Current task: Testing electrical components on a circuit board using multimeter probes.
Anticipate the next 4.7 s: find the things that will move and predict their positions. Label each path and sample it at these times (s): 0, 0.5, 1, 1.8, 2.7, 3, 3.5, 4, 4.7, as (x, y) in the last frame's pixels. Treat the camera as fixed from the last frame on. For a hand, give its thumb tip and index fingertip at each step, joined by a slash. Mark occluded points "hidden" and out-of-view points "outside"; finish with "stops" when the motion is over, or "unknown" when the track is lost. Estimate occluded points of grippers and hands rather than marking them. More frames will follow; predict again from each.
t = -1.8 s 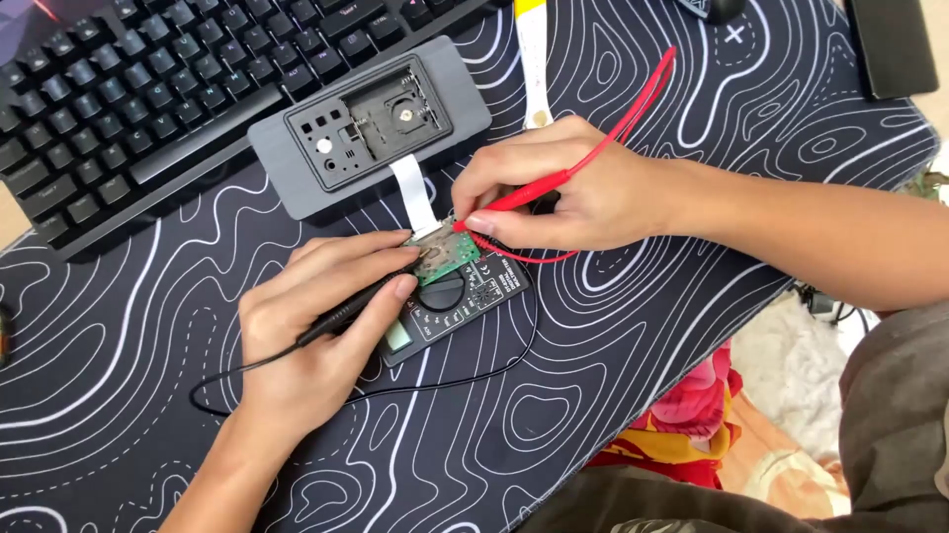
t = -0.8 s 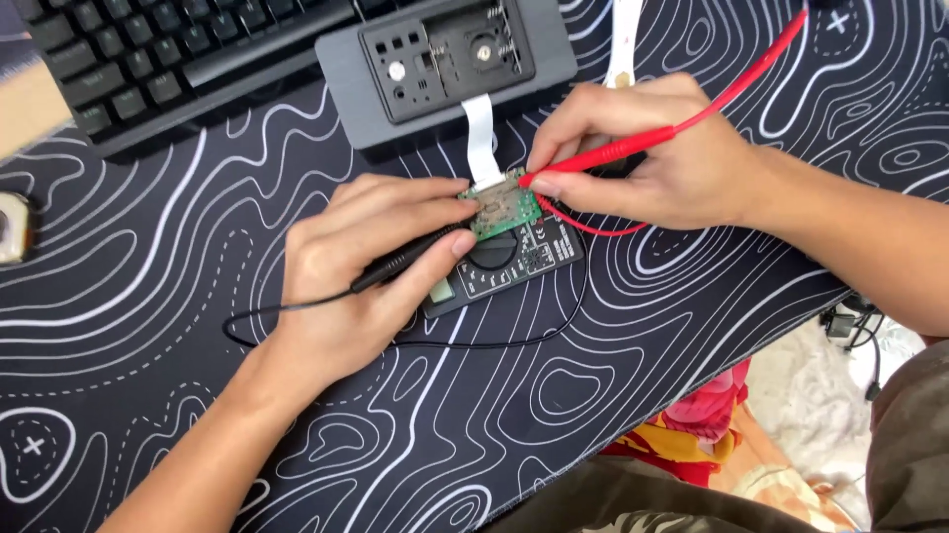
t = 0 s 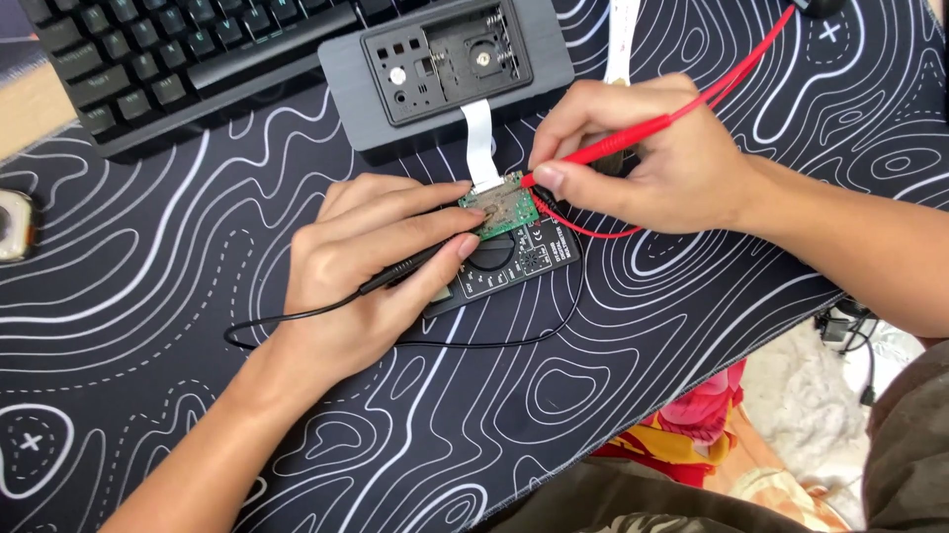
right hand: (537, 176)/(536, 159) (536, 179)/(538, 161) (537, 176)/(536, 163) (539, 193)/(529, 176) (547, 197)/(532, 178) (547, 196)/(536, 177) (545, 192)/(536, 176) (544, 192)/(540, 175) (544, 185)/(544, 173)

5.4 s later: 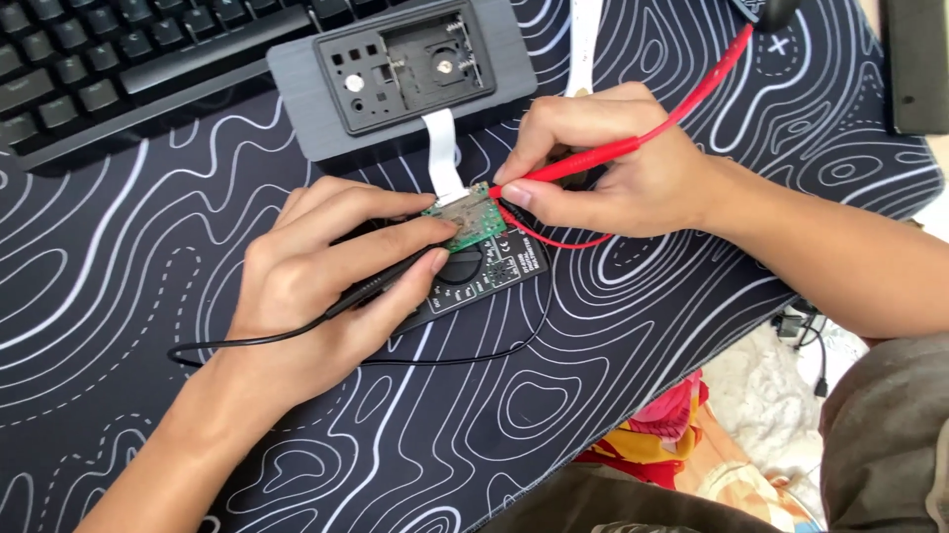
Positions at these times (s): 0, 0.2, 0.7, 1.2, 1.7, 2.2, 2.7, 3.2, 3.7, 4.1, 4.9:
red multimeter probe: (569, 166) (564, 167) (571, 165) (558, 155) (561, 156) (572, 152) (560, 165) (555, 167) (561, 165) (576, 176) (563, 189)
black multimeter probe: (375, 286) (375, 289) (371, 292) (375, 289) (375, 291) (369, 289) (379, 287) (382, 287) (375, 288) (375, 288) (367, 264)
right hand: (507, 191)/(507, 183) (501, 192)/(501, 184) (505, 190)/(510, 179) (494, 187)/(504, 179) (498, 187)/(505, 180) (508, 185)/(515, 174) (497, 191)/(503, 186) (493, 194)/(496, 185) (497, 193)/(500, 185) (512, 206)/(509, 198) (499, 210)/(498, 199)

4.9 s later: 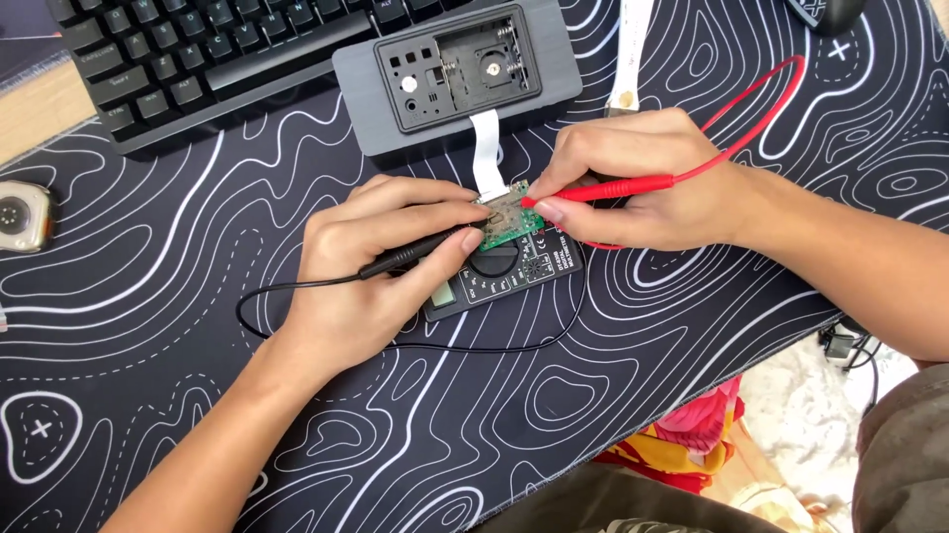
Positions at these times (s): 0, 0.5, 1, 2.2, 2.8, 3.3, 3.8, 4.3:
red multimeter probe: (602, 191) (601, 189) (602, 188) (608, 176) (619, 154) (605, 152) (599, 156) (607, 161)
black multimeter probe: (412, 253) (404, 249) (405, 252) (400, 275) (412, 272) (421, 273) (416, 269) (410, 276)
left hand: (474, 233)/(487, 213) (471, 234)/(484, 213) (470, 239)/(483, 218) (469, 255)/(478, 228) (476, 249)/(489, 225) (483, 242)/(496, 221) (480, 244)/(489, 217) (478, 250)/(487, 220)
right hand: (538, 209)/(538, 198) (538, 210)/(538, 198) (540, 210)/(537, 199) (542, 196)/(546, 184) (552, 177)/(554, 167) (542, 177)/(541, 170) (538, 183)/(535, 173) (546, 186)/(545, 179)

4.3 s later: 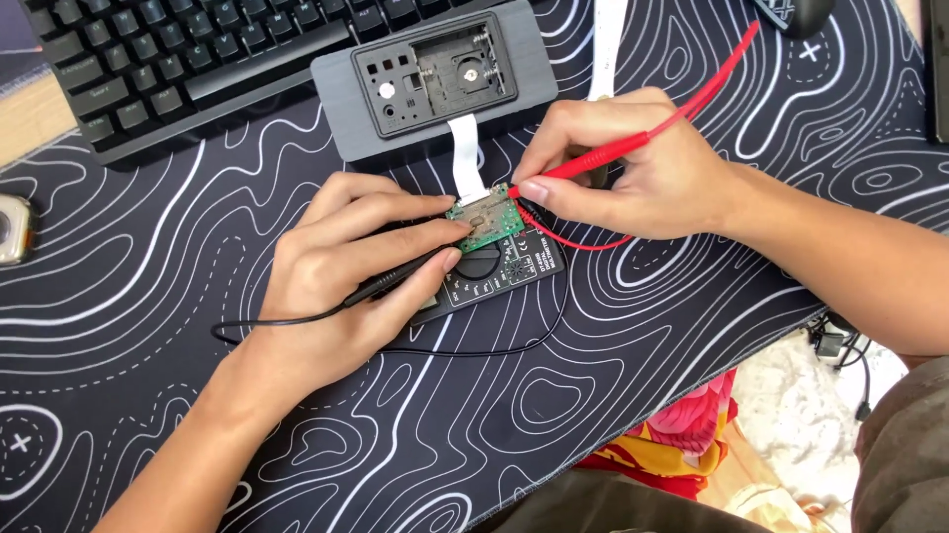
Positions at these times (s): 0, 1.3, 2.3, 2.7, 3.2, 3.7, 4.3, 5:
red multimeter probe: (583, 163) (583, 192) (568, 212) (551, 218) (549, 208) (546, 206) (557, 209) (576, 189)
black multimeter probe: (390, 281) (373, 272) (373, 277) (373, 280) (373, 278) (370, 273) stops
left hand: (457, 254)/(465, 224) (437, 256)/(449, 229) (440, 255)/(447, 238) (443, 253)/(447, 240) (443, 253)/(446, 237) (441, 251)/(445, 237) stops
right hand: (524, 189)/(523, 182) (516, 211)/(514, 199) (501, 228)/(498, 213) (489, 235)/(480, 218) (489, 236)/(494, 204) (498, 239)/(479, 215) (510, 229)/(504, 208) (524, 213)/(524, 195)

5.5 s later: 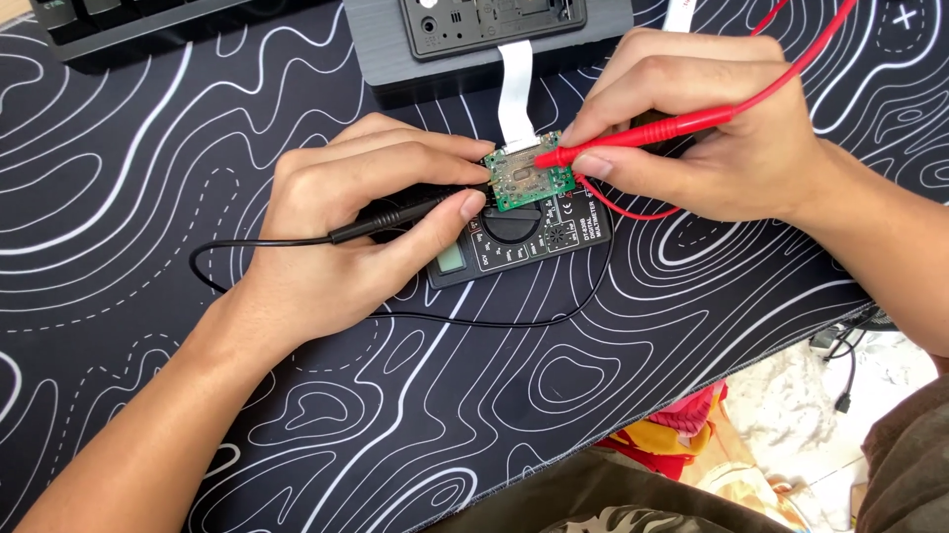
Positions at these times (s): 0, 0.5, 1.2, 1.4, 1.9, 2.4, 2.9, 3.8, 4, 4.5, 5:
red multimeter probe: (638, 136) (624, 174) (634, 164) (636, 155) (635, 133) (636, 134) (638, 131) (635, 129) (634, 129) (636, 134) (631, 141)
right hand: (572, 164)/(571, 139) (561, 192)/(569, 167) (571, 174)/(573, 156) (575, 169)/(576, 151) (572, 153)/(579, 140) (573, 154)/(581, 141) (574, 148)/(583, 139) (575, 150)/(570, 142) (575, 149)/(570, 144) (578, 156)/(569, 148) (574, 164)/(567, 148)

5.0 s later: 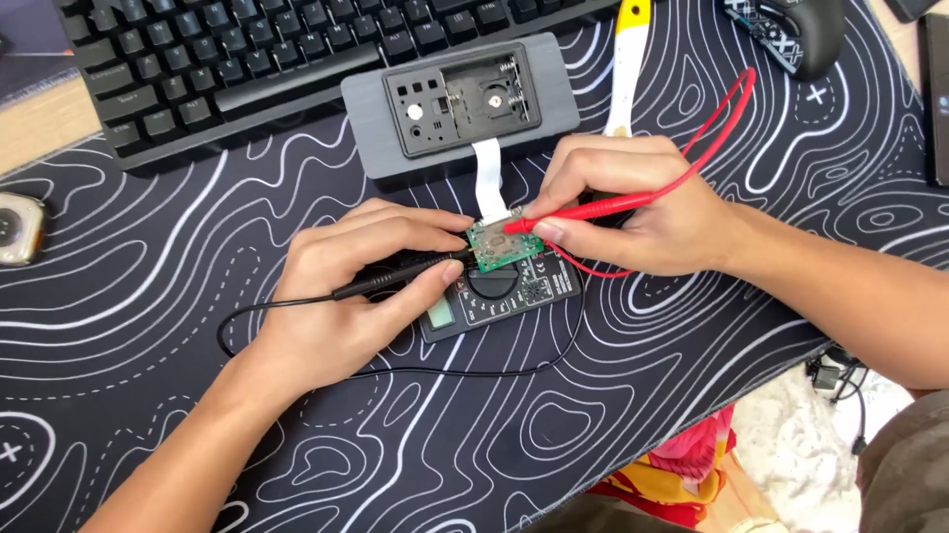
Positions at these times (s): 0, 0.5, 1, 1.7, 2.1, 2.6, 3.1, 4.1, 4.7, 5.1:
red multimeter probe: (583, 212) (579, 209) (588, 207) (600, 213) (600, 213) (596, 221) (596, 224) (584, 243) (590, 231) (591, 231)
right hand: (537, 232)/(531, 220) (538, 231)/(522, 216) (542, 225)/(539, 215) (552, 234)/(542, 221) (555, 234)/(543, 219) (551, 245)/(540, 227) (549, 244)/(542, 234) (544, 257)/(539, 241) (546, 247)/(540, 226) (545, 246)/(541, 225)

